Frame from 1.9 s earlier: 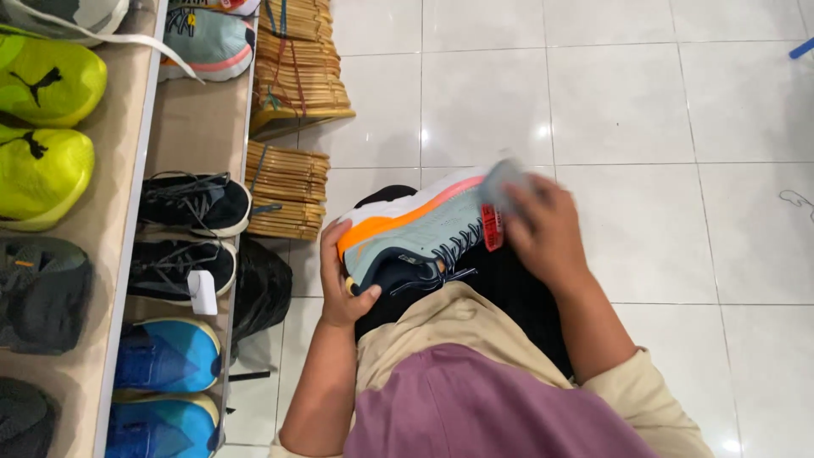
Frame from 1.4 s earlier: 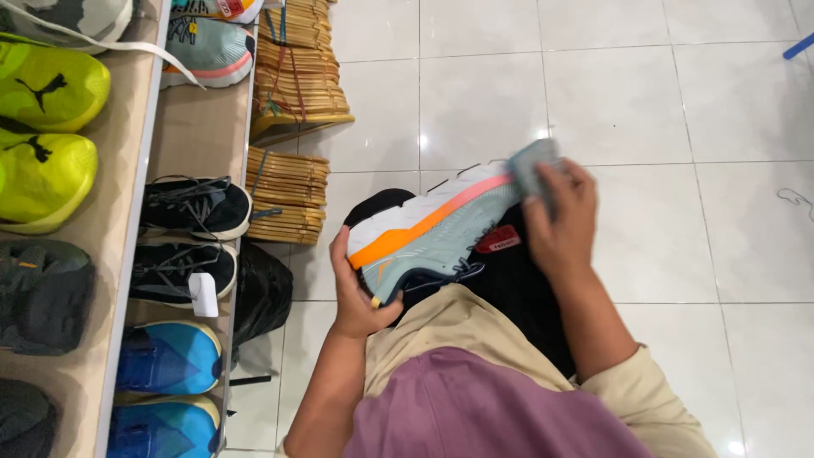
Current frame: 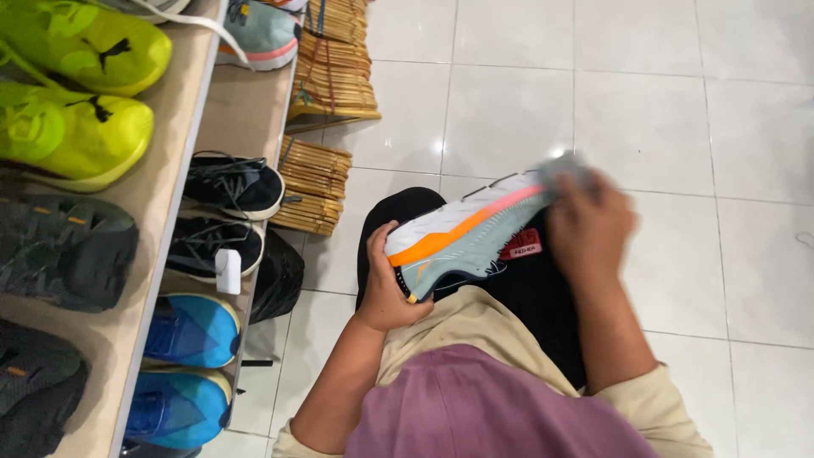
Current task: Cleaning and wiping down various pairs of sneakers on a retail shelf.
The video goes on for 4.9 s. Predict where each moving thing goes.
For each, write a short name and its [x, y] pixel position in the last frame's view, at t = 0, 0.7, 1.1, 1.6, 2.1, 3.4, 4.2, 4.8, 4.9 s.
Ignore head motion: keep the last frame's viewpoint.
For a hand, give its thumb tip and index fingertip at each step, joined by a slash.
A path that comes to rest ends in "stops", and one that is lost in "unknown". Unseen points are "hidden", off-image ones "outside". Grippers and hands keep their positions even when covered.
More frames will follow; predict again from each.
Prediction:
blue and grey cleaning sponge: [561, 176] [580, 161] [551, 186] [556, 193] [512, 225] [534, 196] [570, 188] [583, 207] [579, 204]
right hand: [561, 206]/[557, 176] [568, 194]/[575, 167] [549, 220]/[557, 194] [550, 219]/[560, 196] [516, 255]/[523, 227] [553, 219]/[559, 190] [559, 216]/[567, 188] [572, 238]/[579, 212] [580, 227]/[596, 199]

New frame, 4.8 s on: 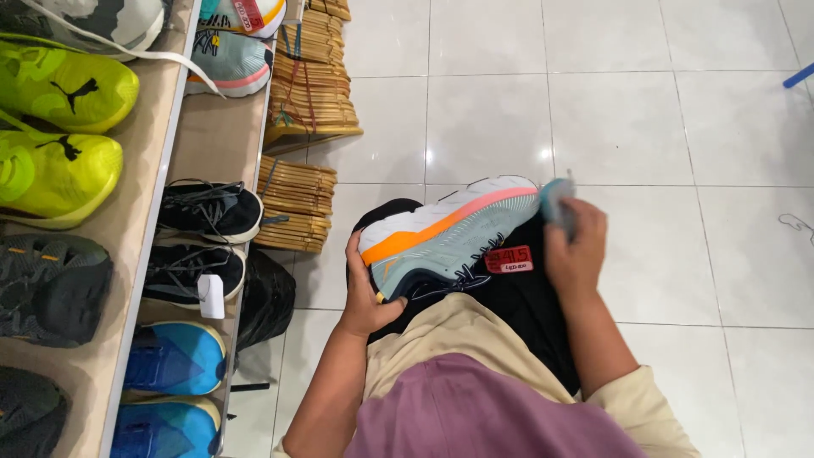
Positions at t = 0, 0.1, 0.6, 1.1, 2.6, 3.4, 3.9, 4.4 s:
light blue sneaker with red and white price tag: [445, 239] [441, 242] [449, 243] [435, 243] [432, 213] [454, 228] stops
blue and grey cleaning sponge: [557, 205] [552, 203] [538, 182] [461, 193] [554, 179] [553, 181] [524, 178] [518, 169]
left hand: [402, 296]/[363, 227] [403, 298]/[364, 227] [415, 295]/[372, 228] [422, 291]/[377, 231] [407, 270]/[364, 218] [429, 286]/[390, 229] [429, 291]/[395, 233] [431, 289]/[396, 235]
right hand: [549, 236]/[553, 210] [554, 225]/[567, 196] [539, 210]/[545, 182] [474, 225]/[466, 201] [545, 205]/[557, 177] [549, 208]/[543, 187] [535, 206]/[531, 179] [521, 201]/[518, 167]

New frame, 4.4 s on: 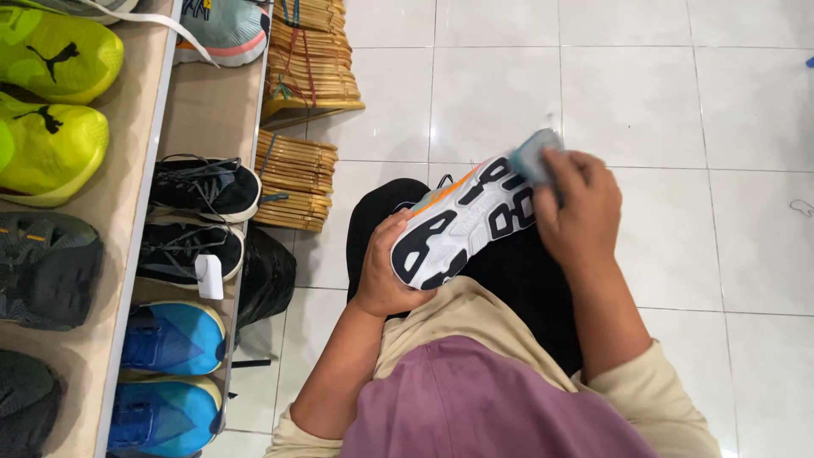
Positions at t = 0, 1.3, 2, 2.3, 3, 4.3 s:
blue and grey cleaning sponge: [535, 155] [455, 234] [490, 217] [499, 208] [506, 184] [564, 159]
right hand: [537, 189]/[536, 153] [475, 262]/[457, 236] [498, 243]/[493, 215] [515, 224]/[513, 195] [505, 210]/[489, 194] [562, 184]/[558, 162]

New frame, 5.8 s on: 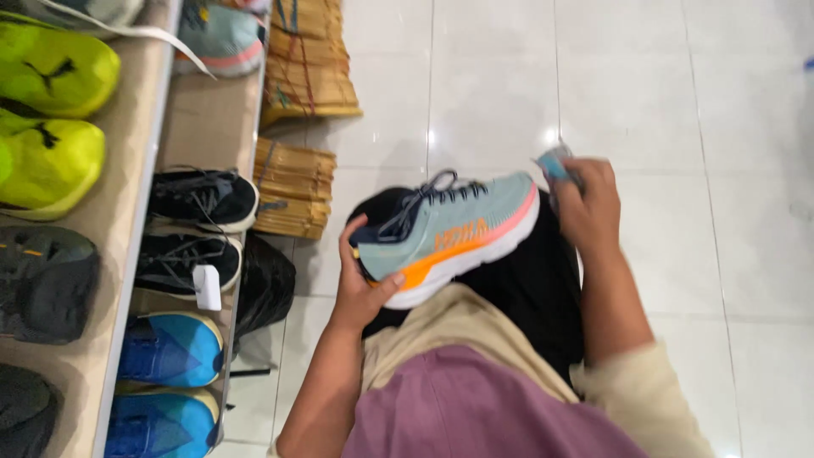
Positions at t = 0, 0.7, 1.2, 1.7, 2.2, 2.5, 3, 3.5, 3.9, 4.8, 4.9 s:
light blue sneaker with red and white price tag: [445, 238] [413, 248] [403, 205] [283, 99] [232, 107] [226, 104] [231, 119] stops
light blue sneaker with teal tag: [219, 39] [219, 39] [219, 39] [219, 39] [219, 39] [219, 39] [219, 39] [234, 31] [281, 49] [468, 229] [477, 229]
blue and grey cleaning sponge: [557, 167] [538, 217] [518, 208] [398, 131] [299, 119] [287, 114] [308, 63] [305, 59] [400, 102] [580, 206] [583, 202]
left hand: [402, 273]/[367, 216] [359, 293]/[327, 206] [329, 246]/[268, 201] [366, 256]/[351, 239] [350, 249]/[338, 237] [352, 246]/[341, 235] [350, 245]/[345, 239] [351, 252]/[347, 246] [351, 251]/[350, 248] [429, 271]/[406, 214] [439, 273]/[416, 218]
right hand: [561, 180]/[555, 163] [517, 210]/[502, 199] [496, 199]/[482, 174] [376, 113]/[378, 95] [272, 108]/[284, 86] [258, 105]/[275, 83] [285, 35]/[299, 48] [278, 39]/[287, 45] [382, 80]/[388, 81] [562, 191]/[555, 191] [564, 186]/[557, 189]

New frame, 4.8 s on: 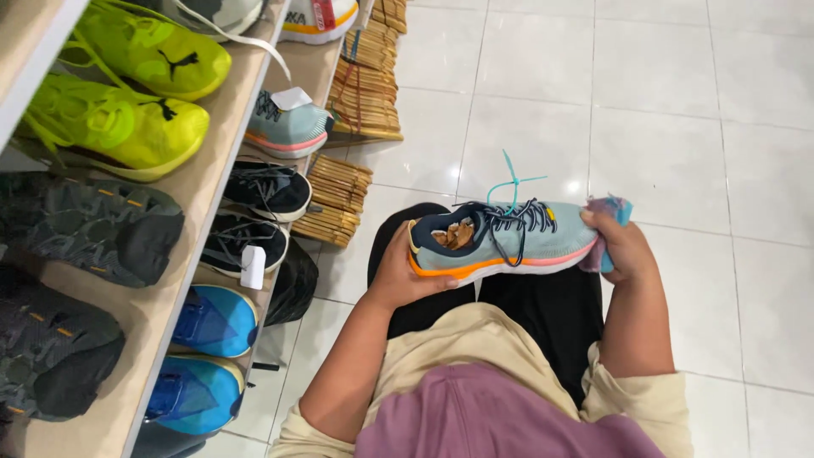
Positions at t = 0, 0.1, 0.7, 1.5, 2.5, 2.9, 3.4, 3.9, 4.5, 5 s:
light blue sneaker with teal tag: [500, 238] [508, 239] [494, 223] [496, 214] [490, 214] [493, 219] [495, 228] [494, 229] [495, 228] [486, 211]
blue and grey cleaning sponge: [607, 230] [610, 226] [509, 219] [488, 204] [472, 246] [528, 229] [474, 247] [546, 215] [536, 253] [455, 262]
left hand: [455, 280]/[437, 221] [464, 282]/[446, 226] [448, 251]/[441, 227] [458, 263]/[433, 214] [443, 257]/[431, 219] [448, 265]/[430, 221] [449, 275]/[436, 228] [450, 278]/[439, 226] [446, 275]/[433, 225] [430, 250]/[423, 220]
right hand: [589, 213]/[582, 214] [591, 209]/[584, 212] [509, 237]/[499, 221] [485, 228]/[474, 210] [491, 252]/[482, 241] [520, 245]/[516, 234] [483, 261]/[474, 247] [536, 231]/[532, 219] [563, 255]/[569, 241] [468, 289]/[449, 270]

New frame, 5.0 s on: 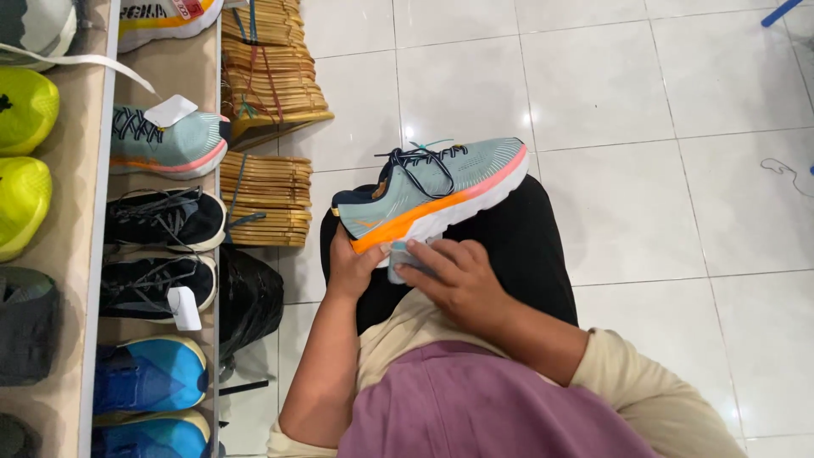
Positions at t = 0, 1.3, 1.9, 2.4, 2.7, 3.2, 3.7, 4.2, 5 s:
light blue sneaker with teal tag: [432, 196] [436, 217] [443, 219] [429, 219] [428, 218] [432, 225] [432, 221] [435, 226] [451, 218]
blue and grey cleaning sponge: [407, 258] [505, 178] [547, 168] [520, 181] [527, 165] [505, 175] [520, 151] [529, 148] [386, 236]
left hand: [384, 246]/[373, 214] [405, 269]/[382, 218] [375, 245]/[372, 215] [387, 289]/[355, 221] [389, 287]/[351, 212] [395, 283]/[357, 221] [395, 285]/[351, 218] [397, 289]/[352, 219] [404, 286]/[362, 216]
right hand: [426, 284]/[401, 269] [501, 204]/[497, 192] [534, 198]/[535, 180] [529, 199]/[536, 180] [531, 177]/[538, 157] [494, 205]/[493, 187] [514, 174]/[516, 160] [524, 165]/[524, 150] [398, 249]/[386, 235]

